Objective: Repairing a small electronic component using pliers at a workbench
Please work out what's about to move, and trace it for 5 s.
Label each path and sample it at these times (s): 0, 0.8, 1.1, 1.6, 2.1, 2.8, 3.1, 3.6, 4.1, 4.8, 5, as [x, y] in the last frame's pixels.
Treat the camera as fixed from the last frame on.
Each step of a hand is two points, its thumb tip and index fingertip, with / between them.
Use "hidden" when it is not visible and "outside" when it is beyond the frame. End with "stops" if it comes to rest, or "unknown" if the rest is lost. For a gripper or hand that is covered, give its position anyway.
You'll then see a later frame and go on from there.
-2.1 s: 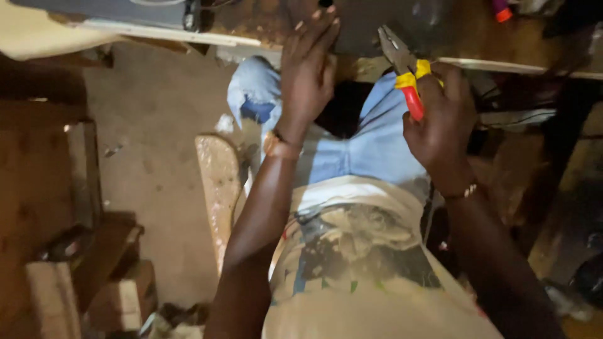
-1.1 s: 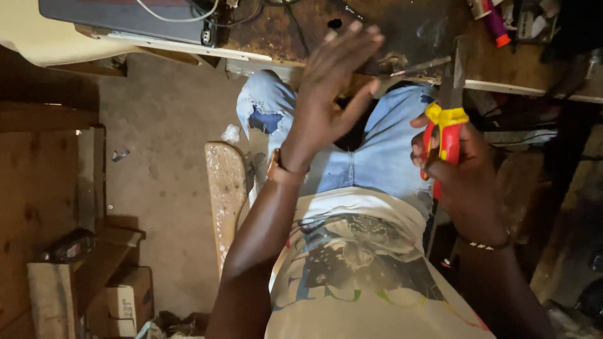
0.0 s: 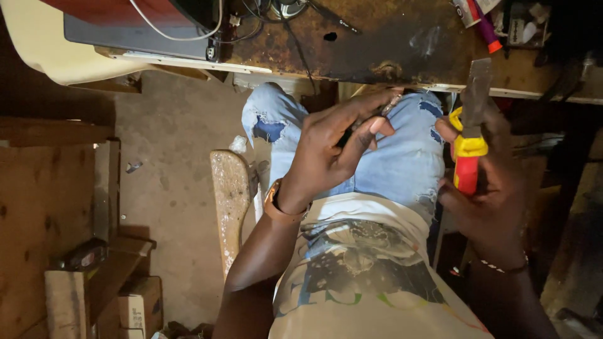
red and yellow pliers: [469, 137] [473, 144] [474, 148] [470, 149] [468, 149] [444, 170] [439, 166] [434, 166] [424, 166] [416, 157] [419, 143]
thin metal rod component: [386, 108] [388, 135] [392, 138] [395, 142] [400, 146] [394, 142] [388, 145] [387, 148] [386, 143] [377, 131] [381, 116]
left hand: [377, 126]/[395, 96] [396, 147]/[394, 120] [397, 151]/[396, 125] [398, 154]/[400, 126] [406, 167]/[395, 130] [401, 153]/[403, 132] [405, 154]/[407, 135] [408, 152]/[403, 135] [401, 146]/[399, 132] [395, 144]/[387, 118] [369, 136]/[362, 115]
right hand: [442, 182]/[442, 128] [442, 187]/[447, 132] [437, 187]/[444, 134] [437, 188]/[438, 136] [437, 192]/[438, 145] [435, 199]/[423, 159] [431, 197]/[415, 158] [429, 202]/[422, 193] [421, 207]/[420, 197] [417, 193]/[409, 181] [422, 182]/[408, 160]

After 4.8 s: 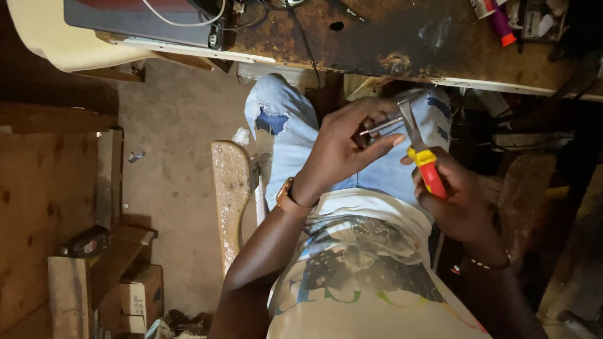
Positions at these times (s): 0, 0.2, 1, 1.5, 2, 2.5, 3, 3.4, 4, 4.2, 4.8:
red and yellow pliers: [421, 153] [424, 139] [443, 90] [450, 94] [424, 87] [534, 99] [517, 100] [450, 82] [461, 81] [494, 109] [444, 96]
thin metal rod component: [382, 126] [387, 110] hidden hidden [398, 56] [532, 17] [490, 21] hidden hidden hidden [415, 55]
left hand: [400, 140]/[392, 113] [373, 131]/[367, 109] [328, 94]/[325, 53] [324, 90]/[324, 56] [326, 88]/[328, 55] [323, 86]/[324, 55] [323, 87]/[323, 56] [327, 86]/[328, 55] stops
right hand: [421, 191]/[413, 179] [426, 180]/[412, 156] [432, 131]/[424, 114] [434, 129]/[436, 124] [410, 127]/[406, 129] [468, 135]/[478, 123] [470, 134]/[470, 124] [439, 120]/[441, 102] [448, 124]/[439, 115] [445, 130]/[482, 111] [424, 146]/[421, 144]

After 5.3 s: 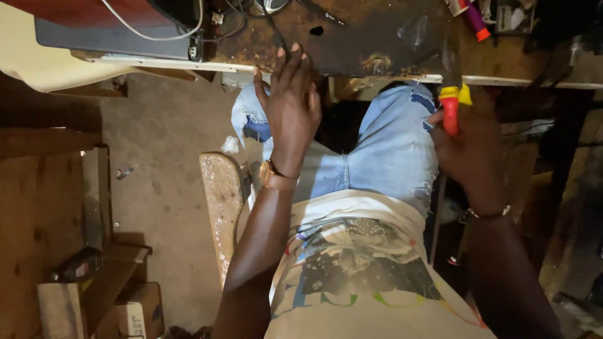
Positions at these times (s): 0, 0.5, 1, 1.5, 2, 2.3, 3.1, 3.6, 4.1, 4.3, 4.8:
red and yellow pliers: [453, 92] [578, 71] [404, 92] [403, 82] [392, 100] [399, 102] [363, 155] [356, 170] [292, 181] [272, 189] [253, 181]
thin metal rod component: hidden hidden hidden hidden hidden hidden [325, 124] [318, 132] [244, 174] [224, 186] [218, 180]
left hand: [313, 86]/[310, 58] [315, 86]/[311, 57] [308, 90]/[306, 57] [309, 85]/[307, 52] [306, 89]/[306, 58] [306, 91]/[305, 59] [313, 140]/[305, 131] [297, 144]/[294, 144] [233, 194]/[231, 189] [220, 208]/[214, 203] [182, 203]/[185, 186]
right hand: [440, 132]/[433, 119] [524, 119]/[548, 60] [402, 129]/[392, 113] [399, 117]/[405, 98] [395, 122]/[404, 97] [395, 133]/[404, 120] [369, 212]/[375, 208] [367, 224]/[371, 226] [309, 222]/[302, 224] [291, 227]/[285, 229] [272, 200]/[265, 187]

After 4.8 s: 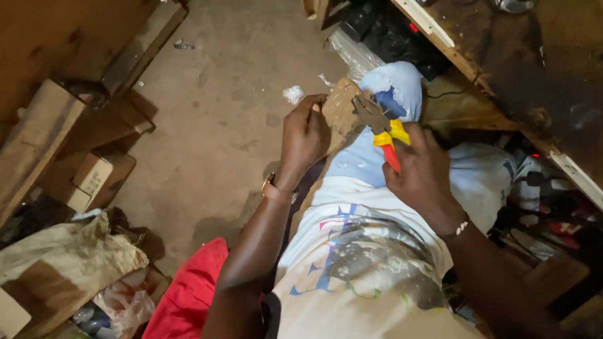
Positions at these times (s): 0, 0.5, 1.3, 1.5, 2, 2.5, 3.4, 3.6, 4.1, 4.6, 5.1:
red and yellow pliers: [387, 133] [378, 126] [383, 119] [391, 127] [409, 119] [384, 137] [408, 135] [407, 140] [479, 138] [475, 142] [407, 157]
thin metal rod component: [357, 110] [356, 107] [355, 101] [354, 100] [372, 88] [369, 95] [364, 110] [367, 112] [387, 141] [391, 147] [358, 138]
left hand: [313, 105]/[326, 93] [299, 89]/[318, 83] [310, 90]/[327, 84] [312, 93]/[329, 85] [311, 92]/[331, 87] [314, 92]/[332, 86] [359, 116]/[365, 103] [360, 117]/[366, 105] [365, 141]/[372, 135] [369, 154]/[383, 139] [359, 145]/[359, 130]
right hand: [391, 160]/[395, 145] [378, 159]/[383, 139] [384, 154]/[390, 136] [387, 159]/[389, 143] [401, 165]/[400, 163] [389, 163]/[390, 138] [396, 178]/[383, 164] [393, 180]/[375, 160] [403, 161]/[415, 138] [406, 153]/[407, 142] [392, 168]/[379, 156]

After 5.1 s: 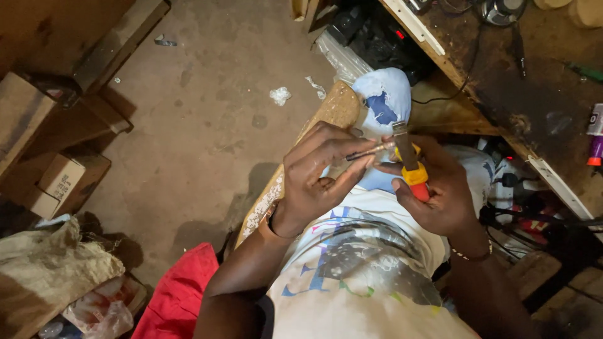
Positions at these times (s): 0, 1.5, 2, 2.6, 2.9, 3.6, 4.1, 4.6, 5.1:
red and yellow pliers: [411, 168] [396, 164] [395, 165] [396, 162] [386, 158] [374, 146] [372, 144] [369, 146] [419, 173]
thin metal rod component: [370, 151] [352, 151] [354, 153] [351, 144] [337, 136] [337, 121] [337, 119] [362, 117] [390, 114]
left hand: [372, 158]/[371, 142] [363, 151]/[360, 141] [366, 152]/[364, 143] [378, 151]/[365, 118] [368, 145]/[370, 124] [349, 128]/[350, 115] [344, 124]/[340, 118] [329, 125]/[338, 101] [296, 104]/[303, 86]
right hand: [395, 179]/[383, 167] [391, 196]/[379, 194] [386, 201]/[375, 199] [384, 186]/[381, 183] [383, 176]/[393, 170] [382, 167]/[385, 127] [373, 166]/[379, 127] [371, 166]/[368, 128] [409, 181]/[448, 139]

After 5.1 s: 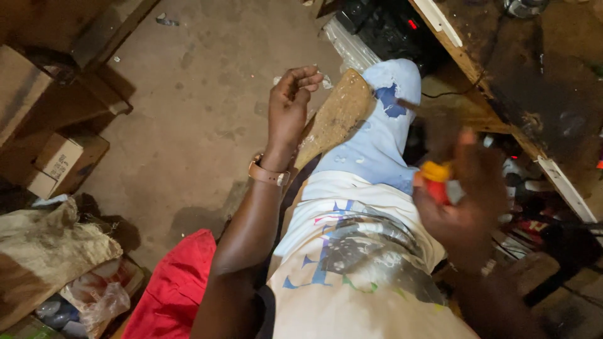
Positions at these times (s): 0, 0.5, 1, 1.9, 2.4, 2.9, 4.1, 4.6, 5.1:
red and yellow pliers: [434, 168] [403, 136] [400, 158] [531, 177] [395, 135] [379, 145] [386, 130] [538, 253] [368, 137]
thin metal rod component: [408, 105] [367, 101] [379, 113] [523, 96] [366, 102] [353, 116] [357, 99] hidden hidden
left hand: [306, 91]/[315, 71] [323, 103]/[345, 81] [309, 80]/[332, 63] [317, 86]/[351, 77] [315, 86]/[349, 80] [300, 80]/[332, 73] [312, 87]/[341, 71] [301, 82]/[335, 71] [309, 91]/[338, 70]
right hand: [421, 176]/[469, 133] [397, 162]/[418, 108] [396, 170]/[416, 135] [466, 181]/[523, 144] [393, 159]/[409, 100] [394, 183]/[396, 167] [371, 159]/[379, 99] [566, 211]/[564, 155] [371, 164]/[374, 109]

